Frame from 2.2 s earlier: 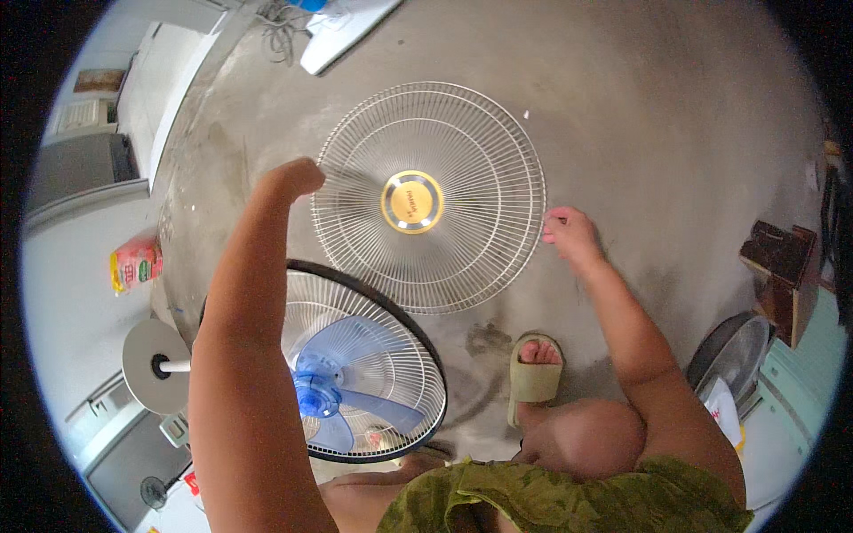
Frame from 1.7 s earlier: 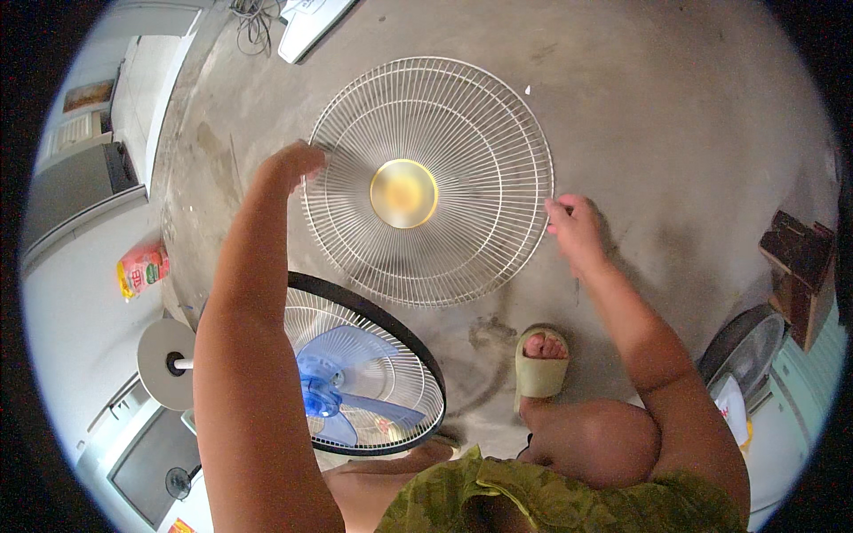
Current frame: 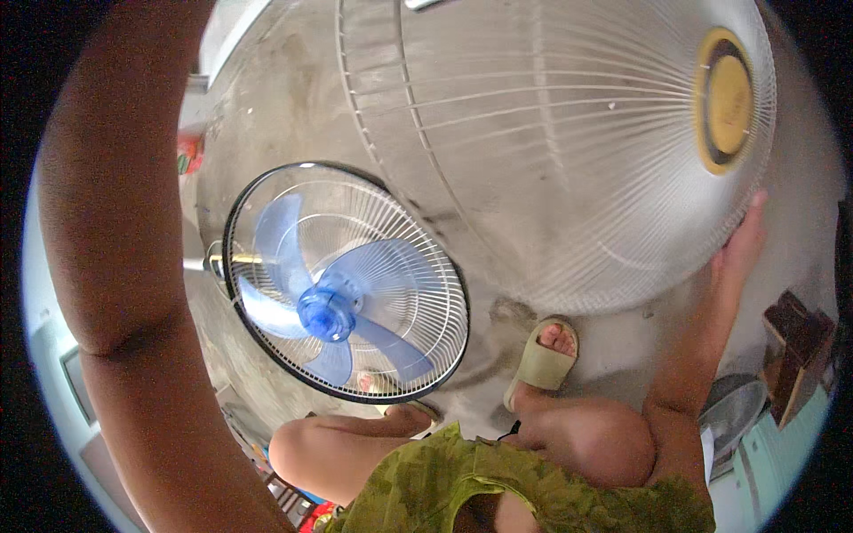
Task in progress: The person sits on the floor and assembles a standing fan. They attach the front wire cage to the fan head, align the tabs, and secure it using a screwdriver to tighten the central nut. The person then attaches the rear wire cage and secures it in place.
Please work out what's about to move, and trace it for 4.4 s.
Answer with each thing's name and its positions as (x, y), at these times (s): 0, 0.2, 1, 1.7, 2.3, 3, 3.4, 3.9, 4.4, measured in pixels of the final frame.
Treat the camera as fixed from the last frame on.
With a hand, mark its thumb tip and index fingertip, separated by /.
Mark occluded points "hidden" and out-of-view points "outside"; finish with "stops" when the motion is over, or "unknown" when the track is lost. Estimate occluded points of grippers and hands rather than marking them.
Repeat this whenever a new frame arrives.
white wire front fan cage with yellow badge: (600, 127) (483, 162) (255, 347) (258, 359) (267, 366) (282, 356) stops
right hand: (755, 190)/(734, 182) (729, 170)/(698, 167) (437, 305)/(462, 269) (422, 319)/(462, 297) (441, 306)/(471, 271) (458, 286)/(458, 263) (453, 275)/(459, 263) (449, 264)/(457, 230) (446, 267)/(448, 241)

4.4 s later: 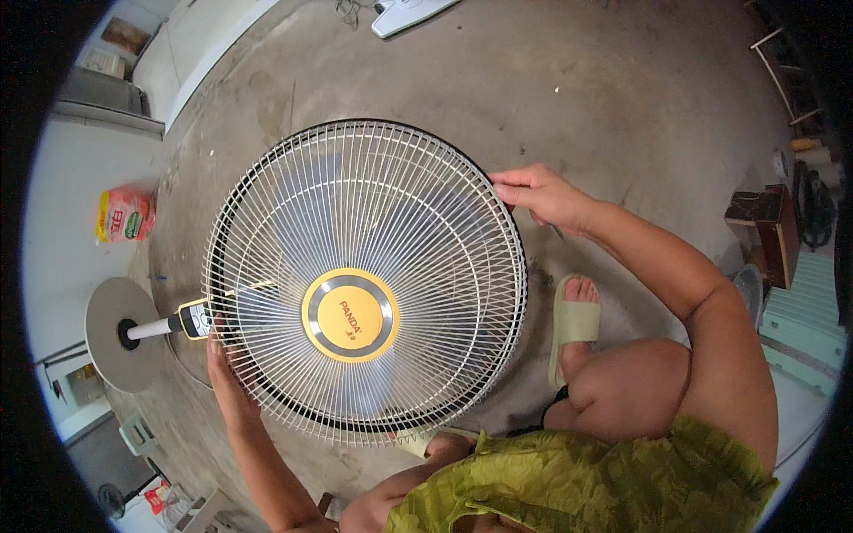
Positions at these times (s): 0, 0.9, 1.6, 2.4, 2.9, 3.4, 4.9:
small screwdriver: (556, 229) (562, 282) (568, 307) (571, 314) (569, 315) (574, 302) (580, 235)
left hand: (213, 340)/(224, 315) (203, 337)/(207, 323) (193, 332)/(189, 311) (199, 330)/(205, 318) (236, 344)/(206, 323) (222, 339)/(213, 329) (226, 362)/(232, 349)
right hand: (496, 190)/(481, 185) (530, 283)/(507, 246) (529, 301)/(510, 256) (523, 297)/(506, 260) (519, 280)/(508, 260) (522, 266)/(510, 252) (523, 267)/(487, 231)

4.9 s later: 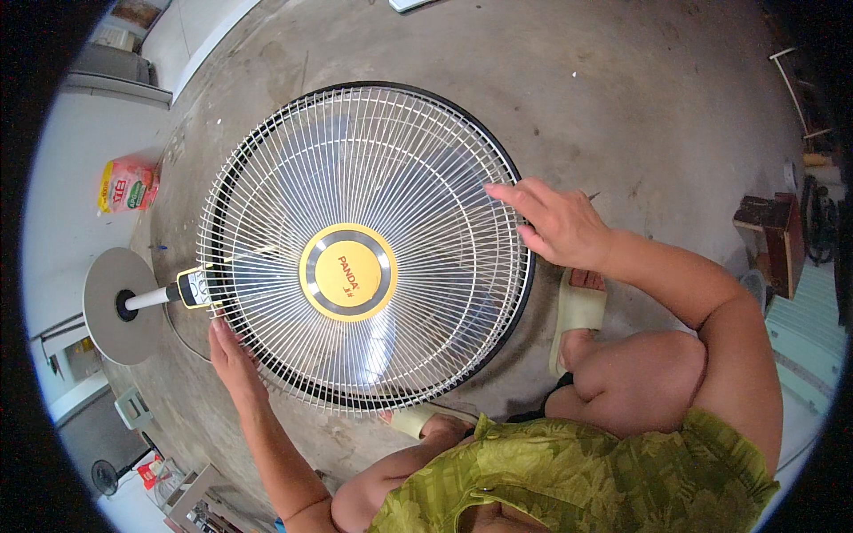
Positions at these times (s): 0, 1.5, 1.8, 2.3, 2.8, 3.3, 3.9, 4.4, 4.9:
white wire front fan cage with yellow badge: (356, 259) (355, 255) (358, 257) (363, 254) (365, 279) (382, 292) (380, 302) (365, 268) (362, 252)
small screwdriver: (590, 199) (571, 174) (563, 226) (580, 257) (573, 289) (570, 297) (571, 307) (571, 271) (614, 198)
left hand: (216, 321)/(223, 308) (223, 325)/(228, 318) (216, 323)/(221, 314) (216, 325)/(217, 315) (215, 326)/(219, 316) (214, 318)/(211, 307) (214, 305)/(215, 301) (234, 313)/(232, 297) (249, 311)/(237, 298)
right hand: (530, 231)/(493, 188) (545, 190)/(529, 152) (534, 243)/(520, 222) (537, 247)/(518, 226) (528, 289)/(511, 251) (528, 287)/(520, 246) (525, 293)/(523, 250) (541, 293)/(540, 276) (543, 144)/(541, 144)

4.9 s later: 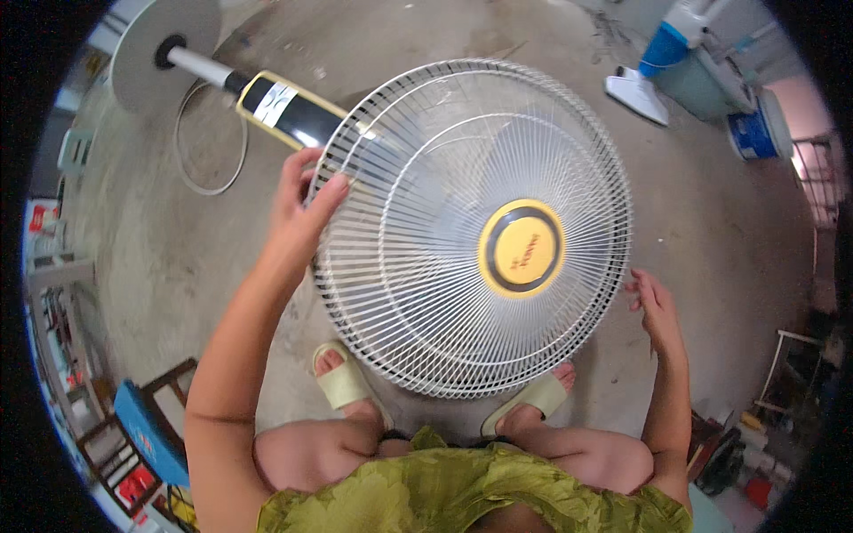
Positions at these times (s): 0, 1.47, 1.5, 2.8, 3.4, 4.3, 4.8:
white wire front fan cage with yellow badge: (486, 235) (481, 231) (482, 231) (485, 228) (476, 229) (472, 222) (478, 222)
small screwdriver: (650, 344) hidden hidden (614, 125) (609, 119) hidden hidden
left hand: (341, 179)/(324, 153) (305, 176)/(321, 151) (305, 173)/(325, 151) (397, 71)/(407, 90) (415, 73)/(420, 90) (395, 93)/(414, 92) (449, 64)/(438, 84)
right hand: (641, 277)/(632, 273) (525, 75)/(540, 99) (526, 76)/(541, 100) (543, 89)/(540, 97) (529, 79)/(535, 94) (528, 74)/(507, 74) (513, 70)/(502, 72)

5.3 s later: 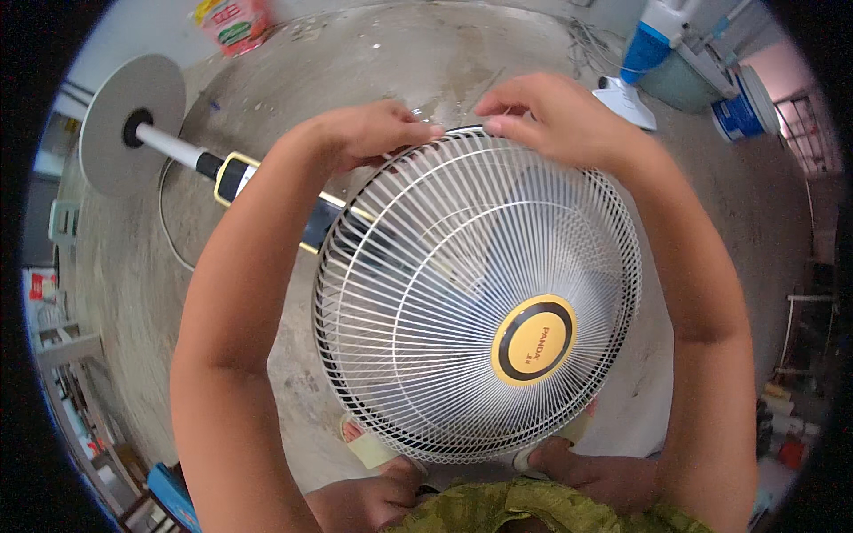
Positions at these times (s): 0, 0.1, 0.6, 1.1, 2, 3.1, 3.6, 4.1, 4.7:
white wire front fan cage with yellow badge: (489, 306) (484, 311) (474, 314) (496, 326) (496, 324) (477, 328) (488, 324) (496, 337) (500, 347)
small screwdriver: hidden hidden hidden hidden hidden (620, 366) (639, 356) (558, 403) (554, 402)
left hand: (440, 133)/(430, 155) (434, 132)/(433, 149) (314, 299)/(323, 273) (433, 454)/(436, 420) (425, 440)/(415, 412) (431, 451)/(417, 435) (435, 443)/(421, 427) (447, 438)/(430, 417) (453, 443)/(429, 416)
right hand: (494, 135)/(486, 119) (470, 171)/(464, 133) (483, 186)/(466, 126) unknown

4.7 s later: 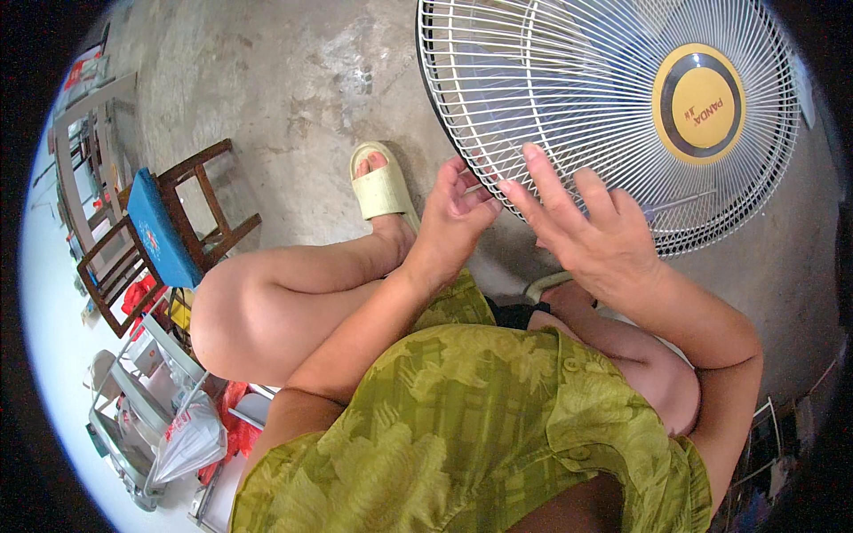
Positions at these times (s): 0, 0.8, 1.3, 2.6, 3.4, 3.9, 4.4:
white wire front fan cage with yellow badge: (626, 104) (636, 78) (637, 64) (622, 66) (608, 38) (593, 25) (591, 23)
left hand: (497, 200)/(484, 154) (418, 83)/(460, 92) (439, 6)/(463, 10) (440, 12)/(452, 10) (451, 21)/(455, 16) (447, 28)/(450, 18) (472, 39)/(446, 22)
right hand: (555, 219)/(522, 178) (551, 220)/(520, 186) (566, 222)/(531, 188) outside outside outside outside

